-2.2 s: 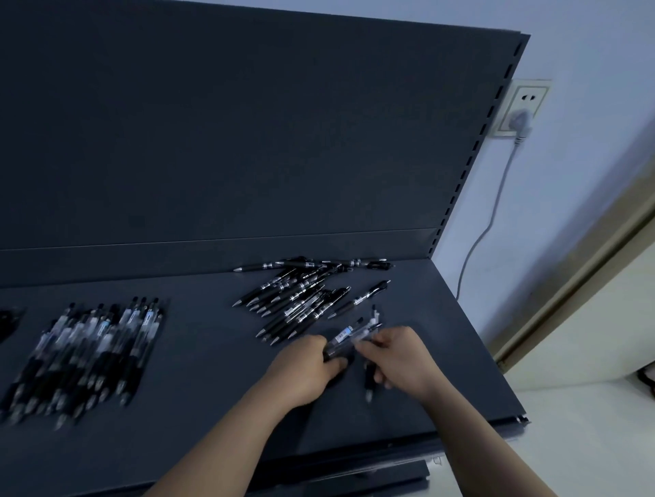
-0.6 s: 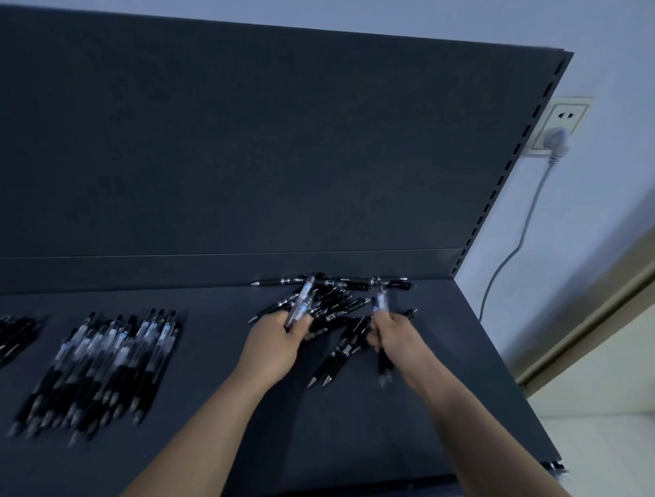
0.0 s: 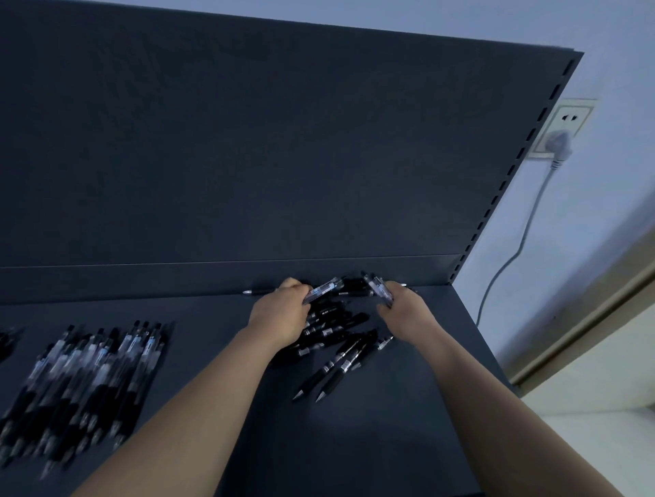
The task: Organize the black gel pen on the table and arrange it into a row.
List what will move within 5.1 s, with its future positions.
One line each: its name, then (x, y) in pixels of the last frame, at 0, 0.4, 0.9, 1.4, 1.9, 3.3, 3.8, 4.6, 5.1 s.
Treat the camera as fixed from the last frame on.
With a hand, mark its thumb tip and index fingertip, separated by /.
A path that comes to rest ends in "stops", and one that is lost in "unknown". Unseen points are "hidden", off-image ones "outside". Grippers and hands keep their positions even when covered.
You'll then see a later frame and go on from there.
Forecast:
bunch of transparent gel pens: (317, 294) (297, 303) (257, 312) (271, 320) (254, 326) (49, 378) hidden hidden hidden
bunch of transparent gel pens: (385, 295) (401, 300) (418, 328) (400, 340) (396, 345) (124, 369) hidden hidden hidden
left hand: (308, 300)/(309, 295) (300, 307)/(290, 319) (263, 316)/(252, 332) (285, 337)/(272, 338) (271, 329)/(251, 351) (49, 375)/(47, 351) (45, 380)/(34, 364) (235, 349)/(238, 329) (261, 324)/(259, 331)
right hand: (383, 304)/(381, 300) (399, 308)/(403, 318) (416, 335)/(417, 344) (382, 346)/(391, 351) (383, 348)/(394, 355) (131, 365)/(143, 362) (137, 370)/(156, 354) (338, 361)/(336, 357) (368, 341)/(380, 340)

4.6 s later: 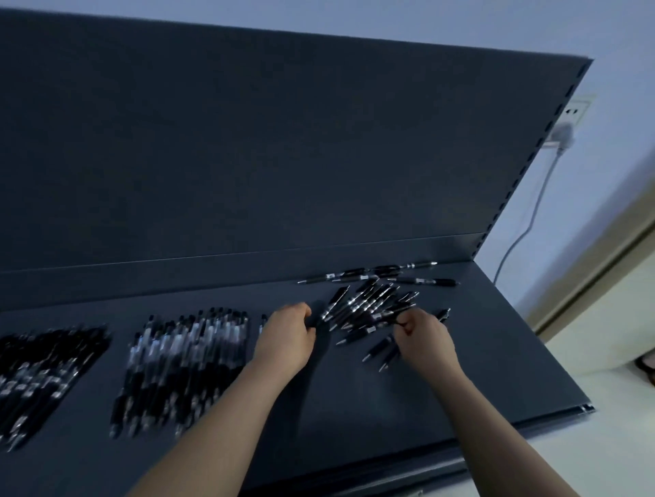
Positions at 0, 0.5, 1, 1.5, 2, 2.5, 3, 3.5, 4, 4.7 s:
bunch of black gel pens: hidden (347, 298) (354, 301) (368, 309) (351, 307) (347, 307) (336, 305) (241, 311) outside outside
bunch of black gel pens: hidden (431, 317) (432, 317) (413, 333) (422, 331) (414, 329) (413, 332) (312, 326) (83, 364) (43, 390)
left hand: (312, 323)/(308, 307) (329, 301)/(324, 308) (349, 311)/(343, 310) (368, 319)/(358, 319) (355, 317)/(348, 325) (351, 317)/(347, 322) (343, 312)/(339, 326) (252, 314)/(249, 332) outside outside
right hand: (401, 326)/(397, 324) (421, 309)/(430, 308) (430, 321)/(436, 314) (402, 330)/(420, 340) (412, 320)/(439, 330) (396, 321)/(424, 332) (409, 316)/(424, 323) (309, 310)/(324, 311) (87, 341)/(92, 351) (35, 358)/(84, 336)

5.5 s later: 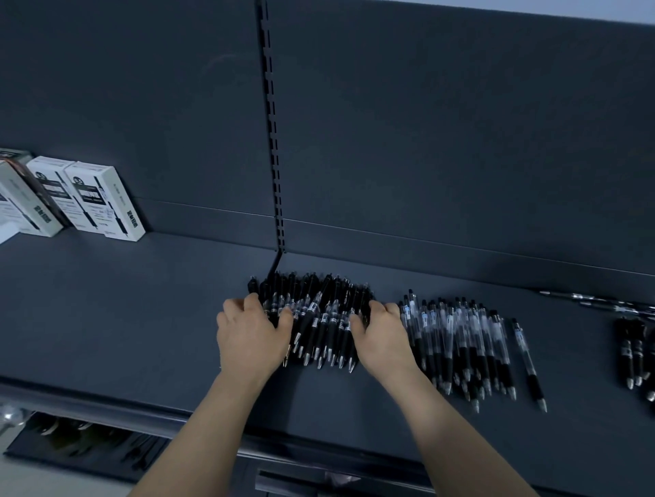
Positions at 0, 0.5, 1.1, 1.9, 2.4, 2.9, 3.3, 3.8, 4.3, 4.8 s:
bunch of black gel pens: (630, 351) (630, 351) (630, 351) (630, 351) (632, 343) (622, 342) (650, 348) (626, 332) (621, 334) (610, 342)
left hand: (286, 305)/(253, 295) (284, 307)/(257, 304) (380, 295)/(360, 270) (652, 346)/(624, 323) (641, 358)/(626, 349) (631, 358)/(619, 348) outside/(637, 346) (627, 339)/(620, 338) (626, 341)/(613, 334) (610, 348)/(610, 351)
right hand: (354, 312)/(368, 305) (350, 312)/(363, 320) (420, 304)/(433, 282) outside outside outside outside outside outside outside

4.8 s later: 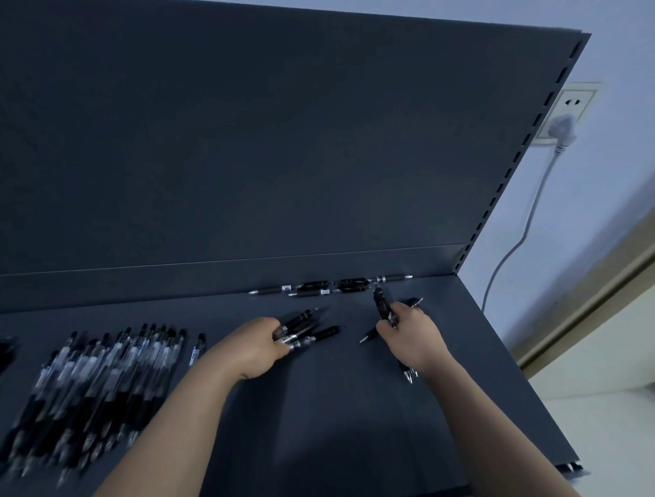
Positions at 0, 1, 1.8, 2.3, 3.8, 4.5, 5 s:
bunch of black gel pens: (295, 333) (267, 328) outside outside hidden hidden hidden
bunch of black gel pens: (392, 330) (334, 341) outside outside hidden hidden hidden
black gel pen: (289, 288) (289, 288) (289, 288) (289, 288) (289, 288) (289, 288) (298, 298)
black gel pen: (377, 280) (377, 280) (377, 280) (377, 280) (377, 280) (377, 280) (389, 290)
black gel pen: (391, 321) (341, 342) outside outside hidden hidden hidden
left hand: (289, 341)/(282, 345) (270, 340)/(260, 348) outside outside (13, 338)/(25, 315) (274, 294)/(274, 277) (292, 296)/(285, 298)
right hand: (384, 322)/(396, 330) (329, 340)/(352, 342) outside outside (100, 336)/(133, 309) (333, 308)/(324, 291) (376, 292)/(366, 280)

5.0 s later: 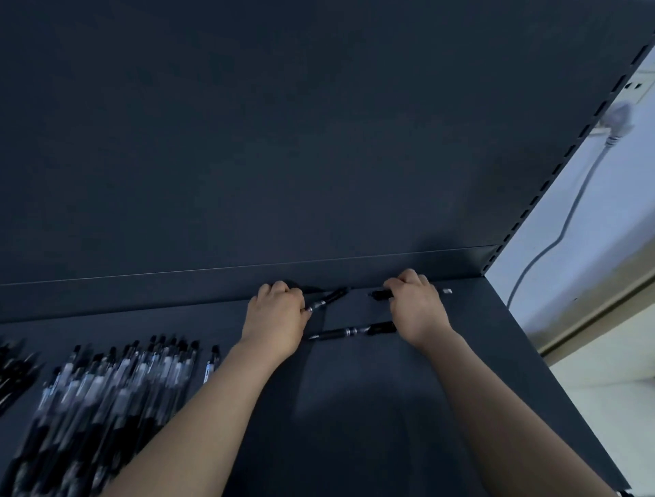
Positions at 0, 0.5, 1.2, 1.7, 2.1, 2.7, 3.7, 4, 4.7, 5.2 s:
black gel pen: (315, 305) (339, 330) (238, 361) outside outside hidden hidden hidden hidden hidden
black gel pen: (411, 293) (408, 341) (278, 338) (49, 372) (21, 391) hidden hidden hidden hidden hidden
black gel pen: (351, 331) (352, 330) (231, 384) outside outside hidden hidden hidden hidden hidden
left hand: (310, 303)/(302, 305) (341, 345)/(323, 334) (249, 365)/(239, 366) outside outside outside outside outside outside (103, 398)/(64, 413)
right hand: (400, 298)/(388, 283) (410, 315)/(414, 331) (262, 325)/(276, 351) outside outside outside/(12, 374) outside/(6, 407) (16, 434)/(10, 432) (124, 415)/(154, 389) (152, 395)/(181, 404)

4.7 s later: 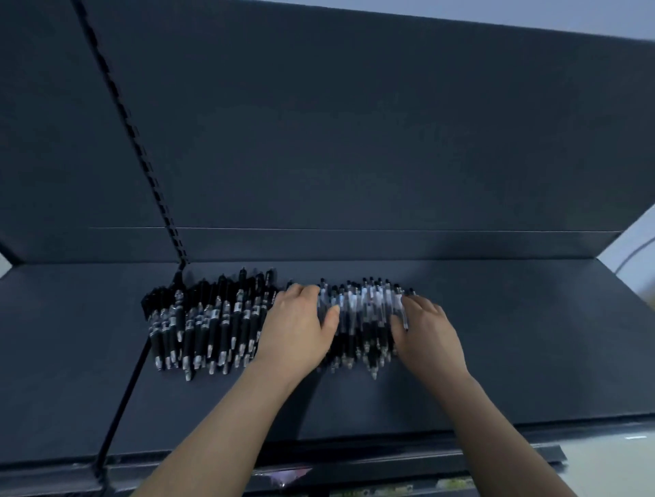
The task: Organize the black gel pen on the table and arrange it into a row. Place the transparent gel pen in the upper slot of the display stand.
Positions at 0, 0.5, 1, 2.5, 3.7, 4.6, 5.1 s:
bunch of transparent gel pens: hidden (361, 312) (366, 305) outside outside outside outside
bunch of transparent gel pens: hidden (399, 315) (409, 318) outside outside hidden hidden
left hand: (335, 300)/(316, 283) (375, 304)/(350, 312) (377, 295)/(359, 310) outside outside outside outside
right hand: (396, 315)/(401, 304) (393, 311)/(412, 319) (399, 313)/(414, 322) outside outside outside outside

